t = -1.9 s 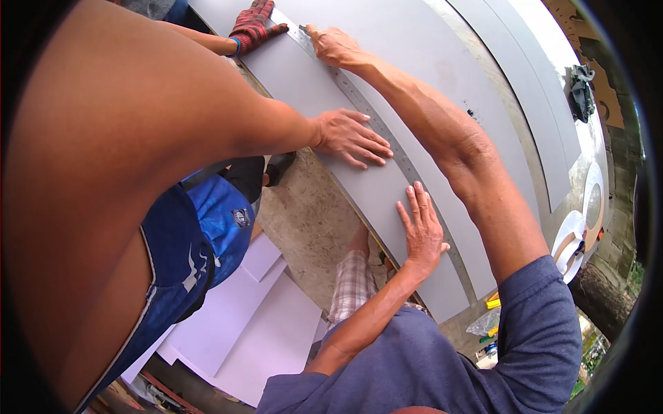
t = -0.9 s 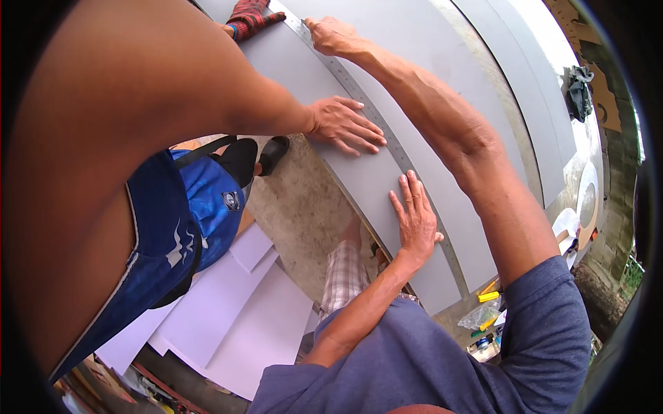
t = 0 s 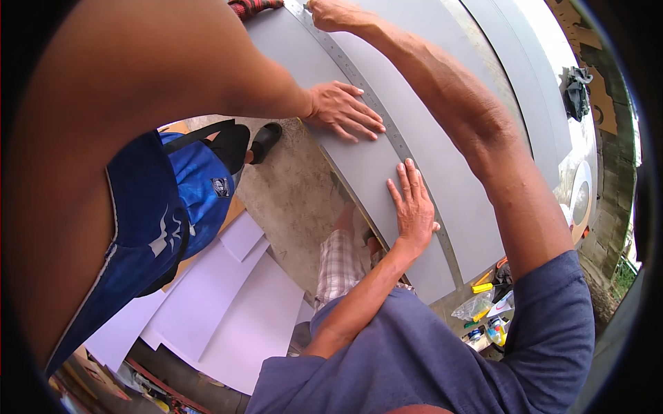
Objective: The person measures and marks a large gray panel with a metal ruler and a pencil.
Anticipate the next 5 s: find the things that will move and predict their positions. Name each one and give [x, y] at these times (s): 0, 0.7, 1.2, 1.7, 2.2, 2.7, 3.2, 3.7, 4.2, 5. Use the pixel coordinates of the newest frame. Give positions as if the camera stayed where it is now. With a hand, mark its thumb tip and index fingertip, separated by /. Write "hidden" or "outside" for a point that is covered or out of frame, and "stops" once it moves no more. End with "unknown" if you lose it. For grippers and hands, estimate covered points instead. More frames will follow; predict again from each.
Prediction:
utility knife: [309, 7] hidden hidden hidden [341, 45] [361, 67] [381, 97] [403, 132] [420, 164] [440, 205]
right hand: [320, 18]/[309, 9] [324, 30]/[315, 20] [327, 32]/[318, 20] [335, 38]/[326, 24] [349, 53]/[341, 37] [368, 78]/[361, 58] [390, 112]/[384, 90] [408, 146]/[404, 127] [423, 179]/[421, 157] [444, 221]/[442, 201]

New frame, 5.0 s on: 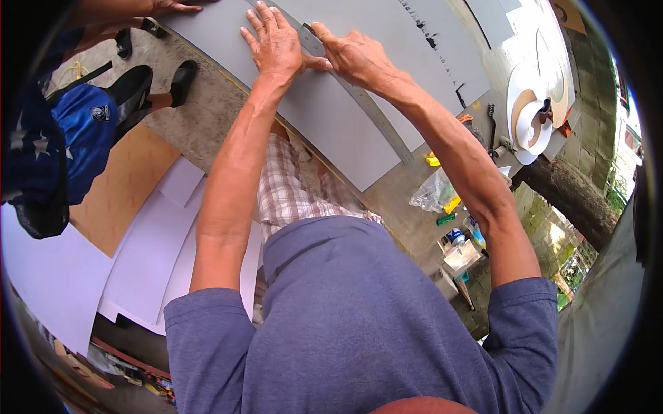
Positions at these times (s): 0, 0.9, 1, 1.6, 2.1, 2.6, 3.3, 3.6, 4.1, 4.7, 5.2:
utility knife: [312, 30] [322, 41] [327, 46] [332, 53] [337, 59] [384, 115] [398, 132] [398, 132] [416, 159] [417, 162] [420, 169]
left hand: [316, 64]/[265, 9] [334, 78]/[315, 47] [352, 99]/[315, 42] [367, 119]/[323, 46] [355, 107]/[317, 46] [369, 118]/[311, 54] [377, 131]/[341, 76] [381, 133]/[341, 76] unknown
right hand: [326, 47]/[314, 26] [339, 56]/[328, 34] [337, 54]/[324, 34] [334, 63]/[327, 43] [349, 82]/[344, 54] [399, 142]/[391, 114] [411, 154]/[404, 128] [412, 157]/[403, 131] [426, 178]/[419, 152] [426, 185]/[421, 161] [427, 187]/[424, 167]

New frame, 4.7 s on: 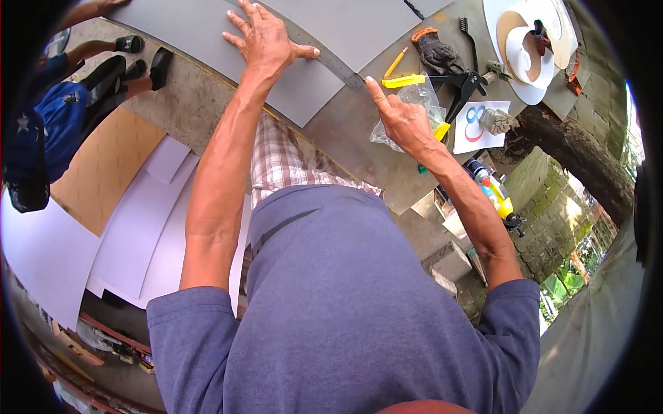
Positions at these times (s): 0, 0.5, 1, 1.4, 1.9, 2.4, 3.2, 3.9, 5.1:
utility knife: [368, 83] [375, 93] [383, 81] [350, 53] [347, 45] [347, 43] [343, 37] hidden hidden
right hand: [388, 113]/[370, 79] [391, 118]/[377, 88] [382, 96]/[379, 81] [352, 46]/[343, 49] [352, 38]/[345, 45] [349, 40]/[340, 46] [345, 37]/[336, 46] unknown

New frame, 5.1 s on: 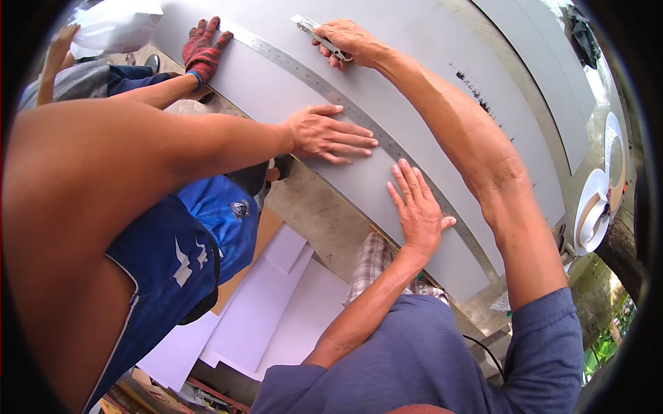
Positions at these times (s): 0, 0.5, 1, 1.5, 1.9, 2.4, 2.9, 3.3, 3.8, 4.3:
utility knife: [319, 36] [310, 35] [261, 30] [251, 30] [251, 30] [254, 32] [268, 41] [285, 51] [318, 71] [351, 94]
right hand: [315, 30]/[314, 45] [308, 31]/[312, 46] [261, 29]/[282, 44] [262, 39]/[268, 43] [258, 40]/[261, 40] [258, 41]/[269, 42] [271, 47]/[288, 51] [290, 59]/[306, 63] [325, 83]/[339, 88] [361, 106]/[370, 107]

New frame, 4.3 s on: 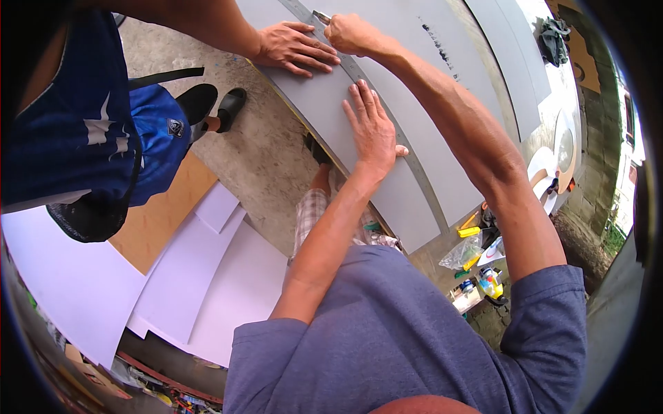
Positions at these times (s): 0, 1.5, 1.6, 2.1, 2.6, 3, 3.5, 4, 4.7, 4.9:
utility knife: [323, 19] [384, 89] [383, 89] [381, 88] [379, 88] [392, 110] [417, 154] [435, 189] stops
left hand: [405, 151]/[371, 92] [408, 150]/[381, 102] [408, 153]/[389, 112] [422, 190]/[398, 138] [423, 187]/[396, 136] [423, 189]/[397, 138] [408, 174]/[395, 136] [424, 185]/[398, 136] [424, 200]/[411, 164] [427, 200]/[410, 162]
right hand: [330, 29]/[337, 35] [388, 108]/[394, 109] [388, 107]/[394, 108] [384, 102]/[388, 109] [385, 100]/[388, 102] [397, 128]/[402, 129] [420, 169]/[427, 171] [439, 203]/[444, 206] stops

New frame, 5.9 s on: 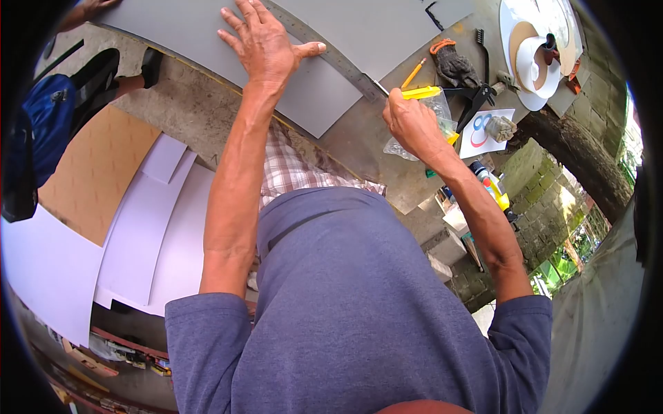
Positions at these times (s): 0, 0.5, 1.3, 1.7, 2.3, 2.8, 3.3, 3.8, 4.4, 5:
utility knife: [380, 88] [387, 97] [388, 100] [390, 101] [389, 100] [390, 101] [411, 109] [358, 20] [352, 4] [340, 2]
left hand: [320, 50]/[246, 2] [318, 50]/[247, 1] [320, 47]/[254, 0] [319, 48]/[252, 2] [320, 46]/outside [321, 43]/outside [327, 50]/[252, 1] [327, 51]/[256, 0] [318, 45]/outside [294, 22]/outside
right hand: [387, 104]/[398, 107] [393, 114]/[404, 116] [394, 117]/[404, 118] [395, 117]/[405, 120] [394, 116]/[404, 119] [396, 118]/[405, 120] [409, 123]/[409, 125] [363, 25]/[351, 42] [350, 6]/[334, 15] [338, 4]/[326, 17]

